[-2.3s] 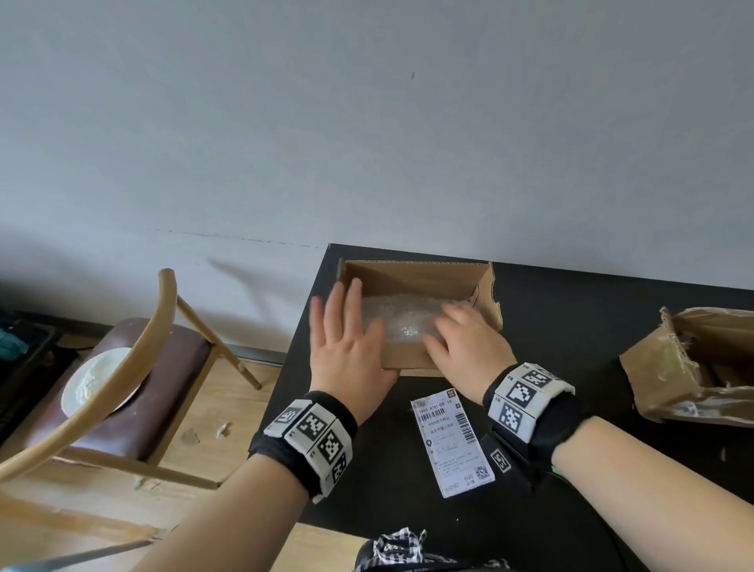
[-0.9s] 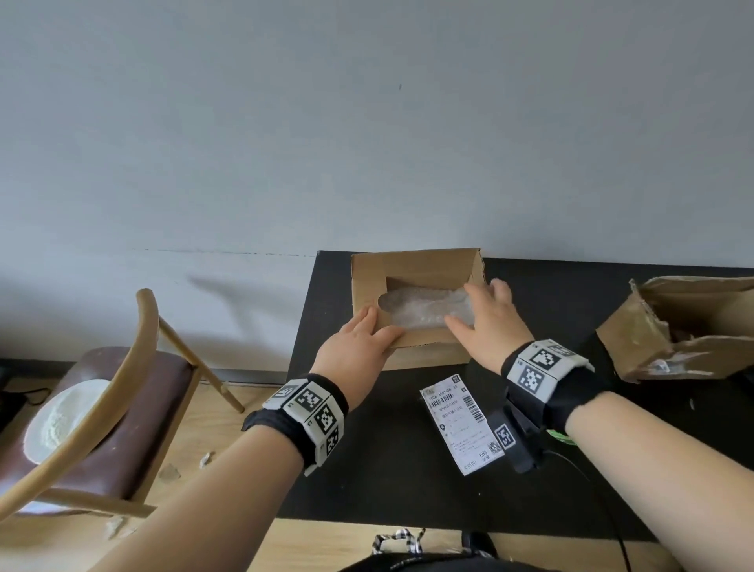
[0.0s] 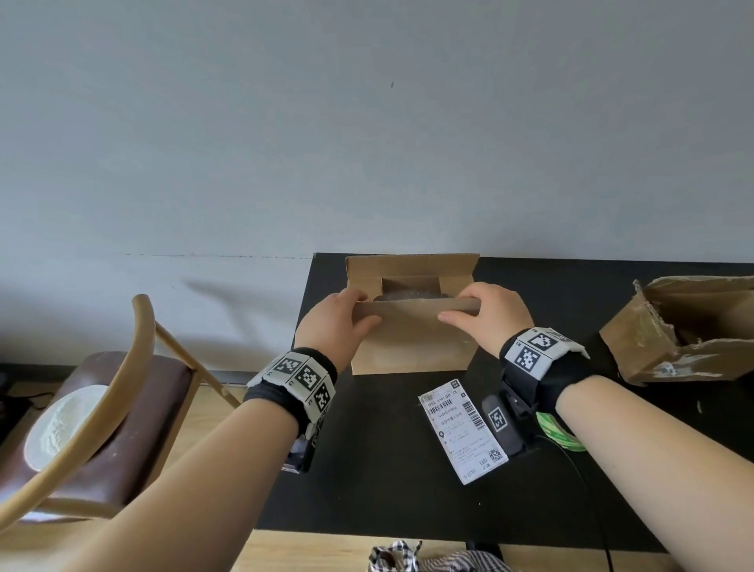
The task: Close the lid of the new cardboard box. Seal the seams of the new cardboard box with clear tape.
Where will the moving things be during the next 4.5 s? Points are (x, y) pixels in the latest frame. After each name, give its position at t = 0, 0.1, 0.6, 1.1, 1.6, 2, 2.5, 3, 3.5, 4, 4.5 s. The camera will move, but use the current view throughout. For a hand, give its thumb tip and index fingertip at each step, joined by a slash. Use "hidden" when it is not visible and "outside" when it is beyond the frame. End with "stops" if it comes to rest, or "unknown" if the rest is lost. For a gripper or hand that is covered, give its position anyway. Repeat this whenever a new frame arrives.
intact brown cardboard box: (413, 316) (412, 315) (410, 317) (410, 315) (455, 287) (475, 278) (483, 288) stops
clear tape roll with green core: (562, 430) (562, 430) (562, 430) (562, 430) (562, 430) (562, 430) (562, 430) (550, 386) (519, 274) (517, 265) (516, 273)
left hand: (376, 312)/(365, 292) (375, 312)/(356, 284) (379, 312)/(368, 263) (393, 325)/(368, 283) (438, 300)/(426, 263) (455, 291)/(442, 258) (531, 327)/(527, 284) (580, 413)/(576, 327) (558, 267)/(533, 252) (526, 242)/(537, 255) (518, 241)/(506, 222)
right hand: (438, 312)/(456, 301) (436, 313)/(458, 293) (434, 314)/(447, 261) (444, 309)/(442, 283) (488, 286)/(488, 262) (502, 281)/(503, 255) (565, 379)/(558, 354) (574, 343)/(567, 344) (575, 250)/(561, 258) (536, 253)/(535, 218) (519, 247)/(522, 217)

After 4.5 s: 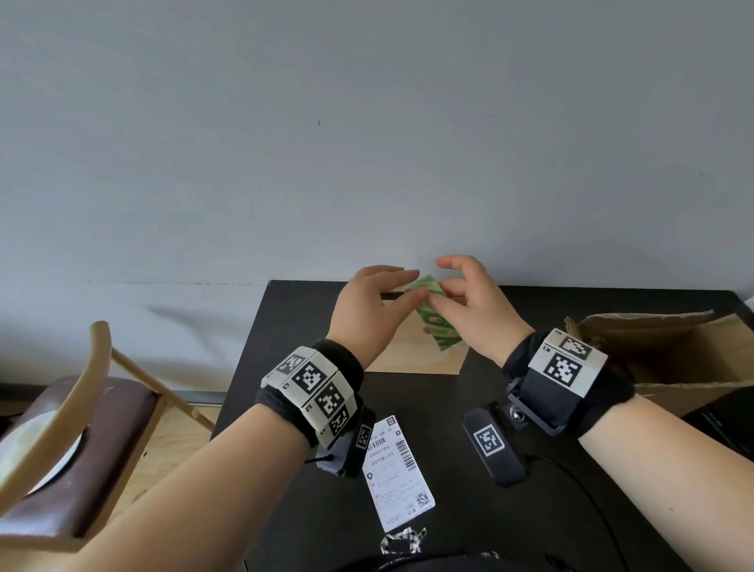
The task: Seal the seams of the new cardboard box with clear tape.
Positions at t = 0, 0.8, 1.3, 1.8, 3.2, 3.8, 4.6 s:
clear tape roll with green core: (438, 313) (432, 317) (433, 324) (432, 340) (421, 326) (425, 321) (437, 335)
left hand: (422, 286)/(417, 265) (413, 299)/(414, 301) (409, 306)/(408, 292) (384, 303)/(398, 294) (386, 305)/(391, 313) (377, 295)/(382, 311) (352, 292)/(348, 307)
right hand: (425, 292)/(433, 260) (425, 309)/(425, 269) (427, 314)/(425, 275) (423, 313)/(426, 278) (424, 318)/(423, 313) (412, 311)/(410, 308) (406, 310)/(428, 327)

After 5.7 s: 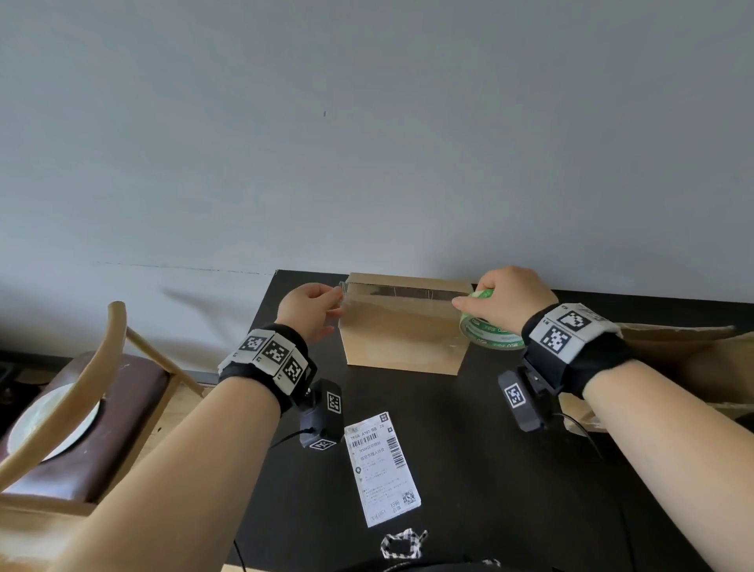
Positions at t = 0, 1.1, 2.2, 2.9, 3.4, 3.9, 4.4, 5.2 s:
clear tape roll with green core: (492, 323) (465, 313) (447, 301) (446, 302) (446, 305) (459, 303) (472, 303) (510, 323)
left hand: (340, 286)/(341, 296) (339, 278)/(341, 288) (340, 285)/(337, 294) (342, 291)/(323, 290) (352, 304)/(347, 283) (402, 330)/(376, 279) (401, 335)/(375, 278) (402, 336)/(381, 278)
right hand: (454, 298)/(481, 309) (451, 288)/(458, 293) (443, 274)/(442, 279) (443, 276)/(440, 281) (443, 277)/(442, 284) (433, 269)/(455, 280) (434, 275)/(478, 271) (468, 297)/(508, 310)

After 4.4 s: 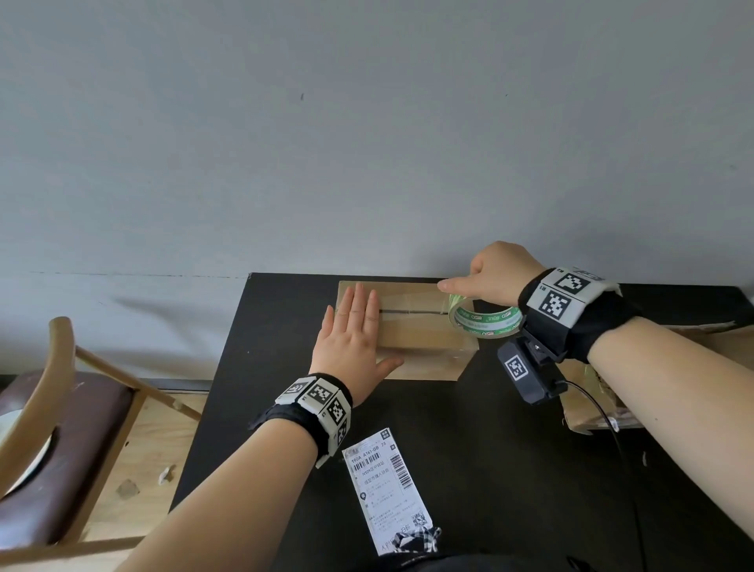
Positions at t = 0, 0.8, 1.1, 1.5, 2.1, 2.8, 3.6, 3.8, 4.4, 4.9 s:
intact brown cardboard box: (406, 329) (408, 329) (406, 329) (409, 329) (400, 325) (349, 326) (385, 310) (389, 308) (412, 315) (417, 311)
clear tape roll with green core: (484, 316) (519, 330) (517, 334) (517, 335) (514, 339) (456, 371) (447, 391) (451, 391) (440, 411) (440, 411)
left hand: (403, 350)/(371, 287) (404, 350)/(376, 286) (404, 349)/(376, 285) (418, 333)/(378, 280) (492, 352)/(460, 292) (441, 365)/(401, 305) (428, 334)/(408, 294) (439, 346)/(408, 290) (443, 363)/(437, 302) (467, 360)/(455, 301)
right hand: (438, 284)/(489, 280) (472, 303)/(515, 317) (470, 305)/(511, 320) (470, 306)/(512, 316) (470, 308)/(505, 327) (411, 334)/(452, 350) (425, 362)/(431, 376) (436, 350)/(450, 368) (455, 343)/(451, 306) (470, 348)/(468, 318)

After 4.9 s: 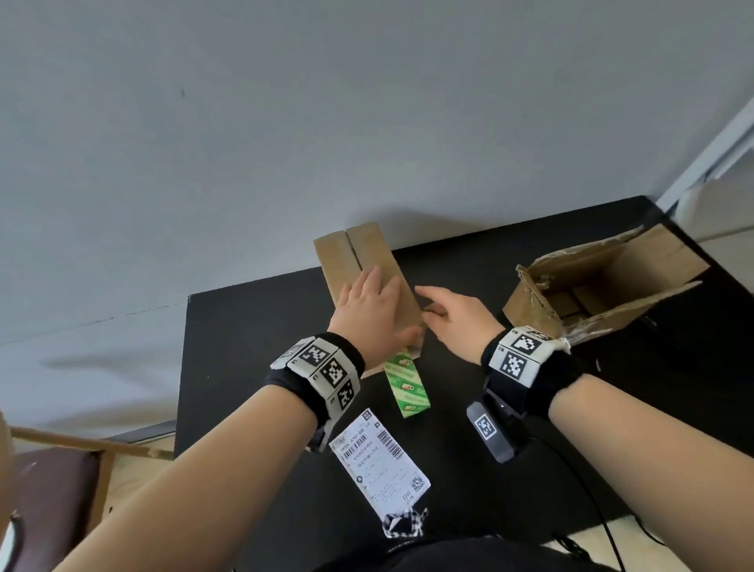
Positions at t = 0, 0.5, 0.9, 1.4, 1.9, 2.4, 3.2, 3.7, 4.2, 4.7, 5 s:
clear tape roll with green core: (405, 384) (405, 384) (405, 384) (405, 384) (405, 384) (405, 384) (406, 381) (408, 387) (415, 400) stops
torn old cardboard box: (601, 287) (619, 283) (599, 276) (572, 233) (575, 233) stops
black utility knife: hidden (675, 328) (675, 328) (647, 313) (622, 315) (518, 306) (417, 317) (364, 307) (371, 310) (444, 338) (445, 342)
left hand: (422, 323)/(400, 270) (575, 316)/(563, 288) (613, 314)/(620, 303) (580, 266)/(599, 241) (585, 252)/(589, 216) (433, 301)/(416, 272) (401, 359)/(381, 354) (396, 354)/(377, 348) (395, 362)/(399, 360) (385, 354)/(394, 361) (383, 355)/(392, 361)
right hand: (423, 311)/(415, 283) (575, 302)/(566, 308) (681, 319)/(677, 325) (658, 332)/(659, 310) (634, 334)/(620, 323) (514, 326)/(506, 313) (424, 324)/(426, 333) (381, 318)/(384, 318) (388, 322)/(386, 318) (455, 332)/(438, 324) (454, 335)/(448, 329)

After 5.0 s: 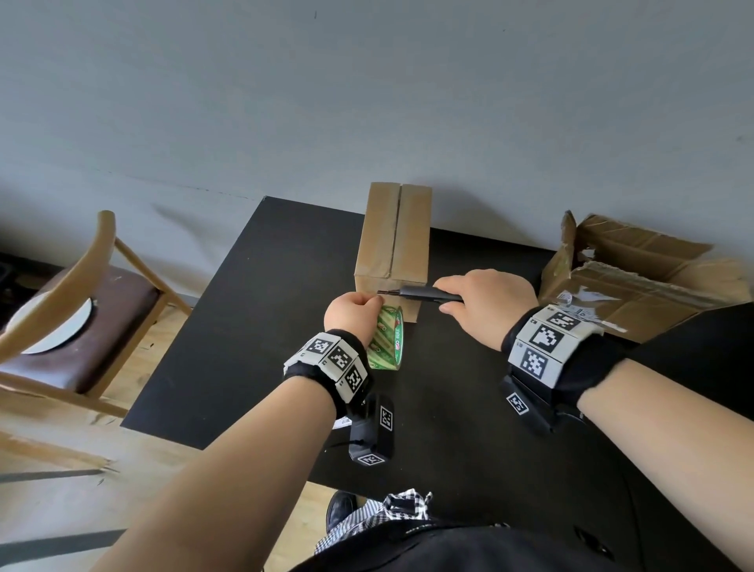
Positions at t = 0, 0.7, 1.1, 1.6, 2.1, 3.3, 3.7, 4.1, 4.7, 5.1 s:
clear tape roll with green core: (385, 337) (386, 339) (381, 347) (429, 363) (448, 361) (390, 355) (390, 355) (390, 355) (391, 356) (401, 359)
black utility knife: (426, 295) (424, 290) (439, 295) (484, 348) (459, 347) stops
left hand: (377, 292)/(383, 302) (377, 294)/(382, 307) (376, 302)/(381, 313) (435, 326)/(439, 330) (457, 331)/(461, 333) (374, 272)/(376, 246) (380, 278)/(383, 249) (369, 282)/(382, 252) (378, 372)/(381, 357) (396, 373)/(396, 372)
right hand: (438, 293)/(438, 290) (435, 289)/(440, 292) (447, 293)/(450, 296) (497, 360)/(494, 336) (489, 328)/(485, 326) (391, 280)/(398, 251) (395, 292)/(395, 257) (409, 291)/(398, 255) (405, 361)/(409, 330) (421, 341)/(420, 329)

